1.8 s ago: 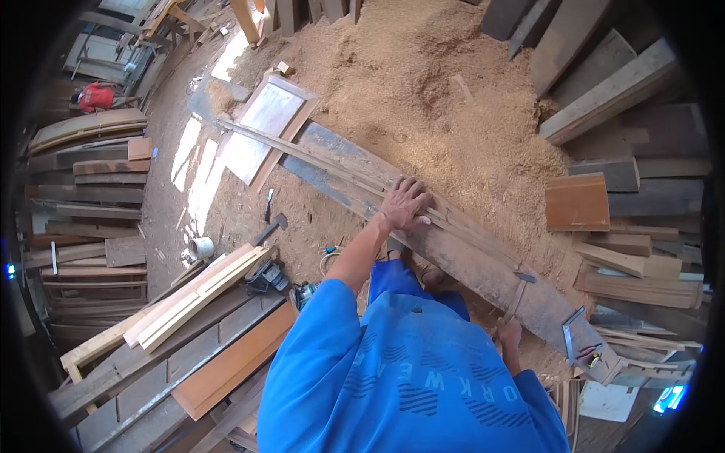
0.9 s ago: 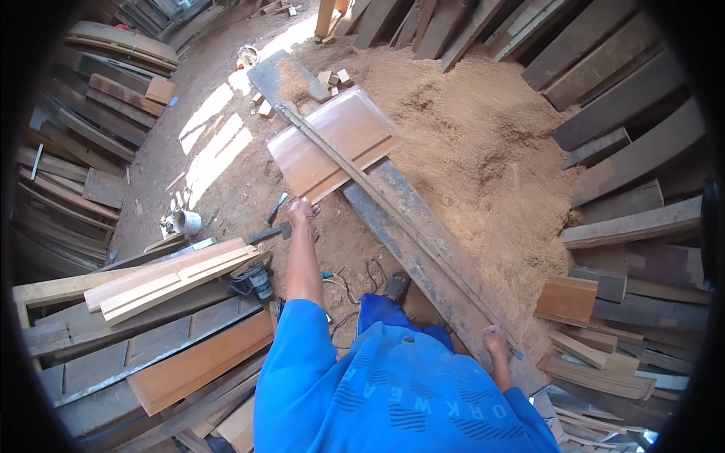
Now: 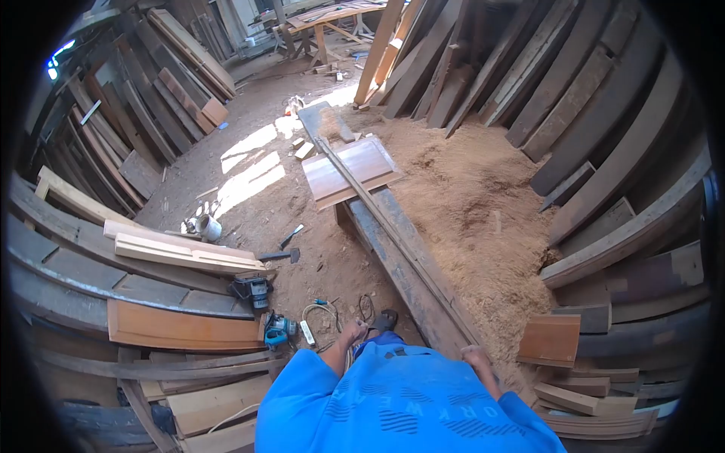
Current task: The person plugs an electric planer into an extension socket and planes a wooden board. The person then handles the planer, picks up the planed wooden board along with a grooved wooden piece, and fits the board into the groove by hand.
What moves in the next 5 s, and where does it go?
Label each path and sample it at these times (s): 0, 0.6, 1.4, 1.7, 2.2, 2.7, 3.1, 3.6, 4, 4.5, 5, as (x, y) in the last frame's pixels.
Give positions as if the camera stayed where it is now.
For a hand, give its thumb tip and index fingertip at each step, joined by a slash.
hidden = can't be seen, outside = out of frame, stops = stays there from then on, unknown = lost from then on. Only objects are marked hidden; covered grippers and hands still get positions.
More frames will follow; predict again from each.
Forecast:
left hand: (366, 326)/(364, 331) (346, 360)/(346, 360) (306, 351)/(309, 353) (356, 391)/(363, 392) (408, 393)/(413, 393) (406, 424)/(409, 424) outside (378, 428)/(379, 429) (375, 427)/(380, 429) (372, 425)/(385, 419) (369, 433)/(369, 431)
right hand: (462, 351)/(462, 356) (428, 333)/(433, 335) (375, 294)/(381, 296) (355, 274)/(362, 274) (342, 305)/(345, 302) (350, 337)/(352, 334) (359, 403)/(362, 398) (392, 391)/(387, 375) (389, 390)/(387, 375) stops

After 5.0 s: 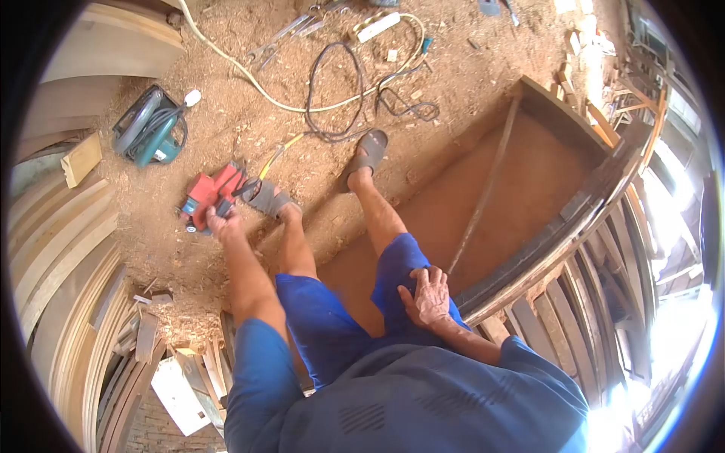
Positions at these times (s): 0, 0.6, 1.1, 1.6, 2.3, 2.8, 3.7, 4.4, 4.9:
red electric planer: (213, 196) (344, 310) (578, 287) (660, 285) (640, 296) (615, 341) (638, 288) (643, 243) (650, 258)
blue plug on black cord: (426, 44) (426, 44) (426, 44) (426, 44) (426, 44) (683, 342) (642, 198) (624, 170) (637, 201)
left hand: (207, 204)/(210, 201) (312, 304)/(326, 289) (581, 301)/(559, 281) (542, 285)/(549, 266) unknown
right hand: (402, 290)/(415, 272) (354, 325)/(367, 272) (562, 279)/(550, 266) (651, 289)/(655, 272) (637, 293)/(634, 280) (609, 336)/(608, 328) (637, 283)/(636, 274) (643, 237)/(641, 230) (646, 250)/(646, 255)

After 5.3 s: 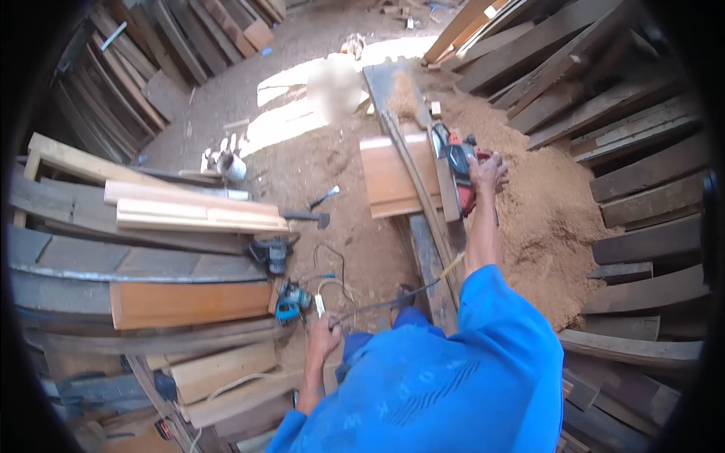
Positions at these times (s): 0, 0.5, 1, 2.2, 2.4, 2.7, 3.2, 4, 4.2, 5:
red electric planer: (462, 165) (458, 165) (450, 165) (444, 167) stops
blue plug on black cord: (330, 275) (335, 269) (338, 268) (305, 287) hidden hidden hidden (305, 191) (325, 262) (356, 338)
left hand: (337, 326)/(335, 321) (347, 322)/(342, 320) (361, 319)/(355, 315) (279, 331)/(291, 328) (332, 388)/(342, 391) (285, 387)/(304, 379) (323, 386)/(326, 389) (331, 413)/(327, 412) (303, 373)/(302, 370) (319, 314)/(308, 312)
right hand: (474, 153)/(494, 145) (473, 162)/(477, 166) (464, 156)/(470, 155) (306, 338)/(309, 356) (294, 279)/(283, 295) (261, 358)/(263, 363) (274, 307)/(271, 330) (289, 216)/(287, 220) (310, 274)/(313, 281) (350, 332)/(351, 335)

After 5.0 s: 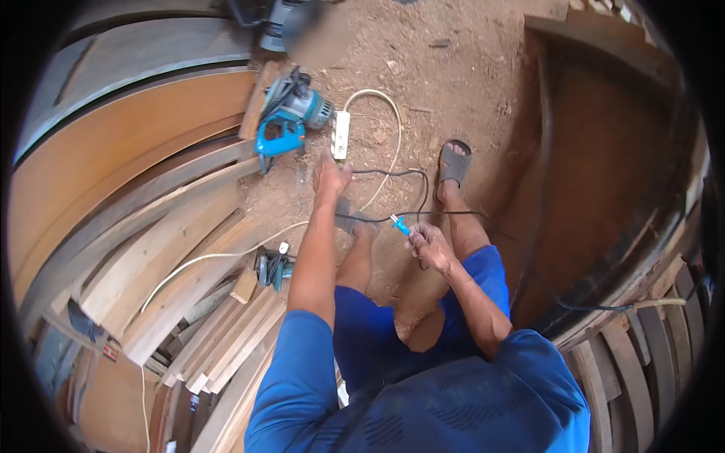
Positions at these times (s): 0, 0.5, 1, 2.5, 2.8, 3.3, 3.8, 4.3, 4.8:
white extension socket strip: (341, 135) (354, 145) (384, 200) (345, 126) stops
blue plug on black cord: (401, 225) (398, 217) (424, 227) (366, 185) hidden hidden hidden hidden hidden
left hand: (350, 165)/(325, 149) (368, 154)/(351, 141) (384, 210)/(390, 193) (304, 250)/(295, 244) (299, 269)/(300, 269) (574, 278)/(562, 254) (587, 298)/(587, 254) (634, 202)/(601, 155) unknown
right hand: (411, 233)/(409, 237) (411, 223)/(411, 222) (439, 243)/(438, 238) unknown

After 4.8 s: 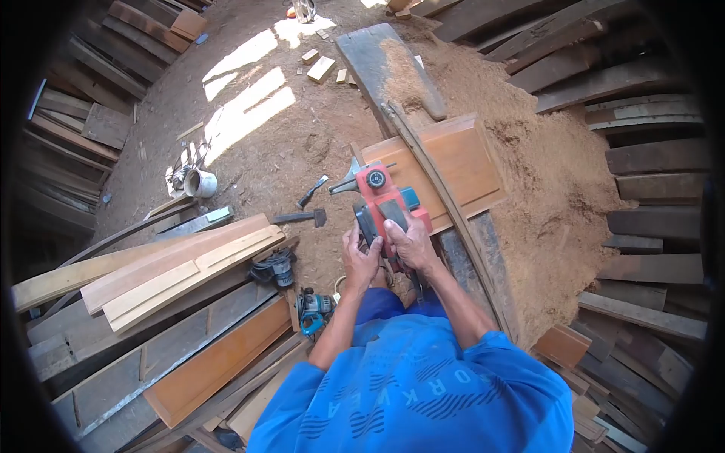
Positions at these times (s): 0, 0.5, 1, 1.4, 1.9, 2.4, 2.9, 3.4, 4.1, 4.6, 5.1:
red electric planer: (385, 208) (381, 191) (375, 182) (385, 212) (370, 176) (393, 235) (370, 176) (396, 245) (365, 170) (399, 253) (369, 175)
left hand: (383, 239)/(358, 220) (374, 222)/(353, 204) (368, 209)/(346, 193) (379, 242)/(357, 221) (365, 203)/(347, 187) (382, 264)/(368, 245) (364, 199)/(350, 182) (388, 271)/(371, 253) (357, 193)/(346, 178) (393, 277)/(375, 257) (360, 197)/(348, 183)
right hand: (386, 222)/(388, 224) (379, 203)/(382, 207) (372, 187)/(376, 192) (385, 227)/(388, 226) (366, 184)/(372, 185) (393, 257)/(396, 254) (364, 183)/(372, 186) (398, 270)/(399, 264) (358, 178)/(368, 178) (400, 277)/(403, 270) (363, 184)/(371, 187)

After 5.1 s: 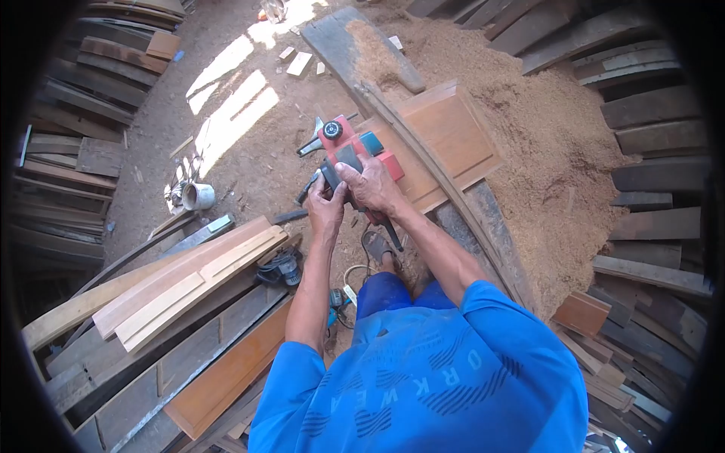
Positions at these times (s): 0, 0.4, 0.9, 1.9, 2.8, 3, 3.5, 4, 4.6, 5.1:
red electric planer: (350, 159) (390, 228) (358, 173) (359, 178) (373, 202) (347, 156) (391, 232) (358, 177) (340, 240) (404, 303)
left hand: (344, 183)/(331, 170) (388, 254)/(367, 236) (354, 199)/(340, 183) (354, 204)/(339, 187) (369, 227)/(350, 210) (341, 182)/(327, 165) (388, 258)/(368, 240) (355, 204)/(336, 187) (325, 270)/(319, 260) (361, 323)/(385, 309)
right hand: (338, 168)/(352, 170) (391, 252)/(395, 246) (350, 188)/(360, 184) (351, 193)/(360, 190) (366, 223)/(378, 220) (335, 167)/(347, 165) (390, 258)/(393, 250) (349, 192)/(362, 189) (330, 268)/(347, 249) (388, 324)/(398, 309)

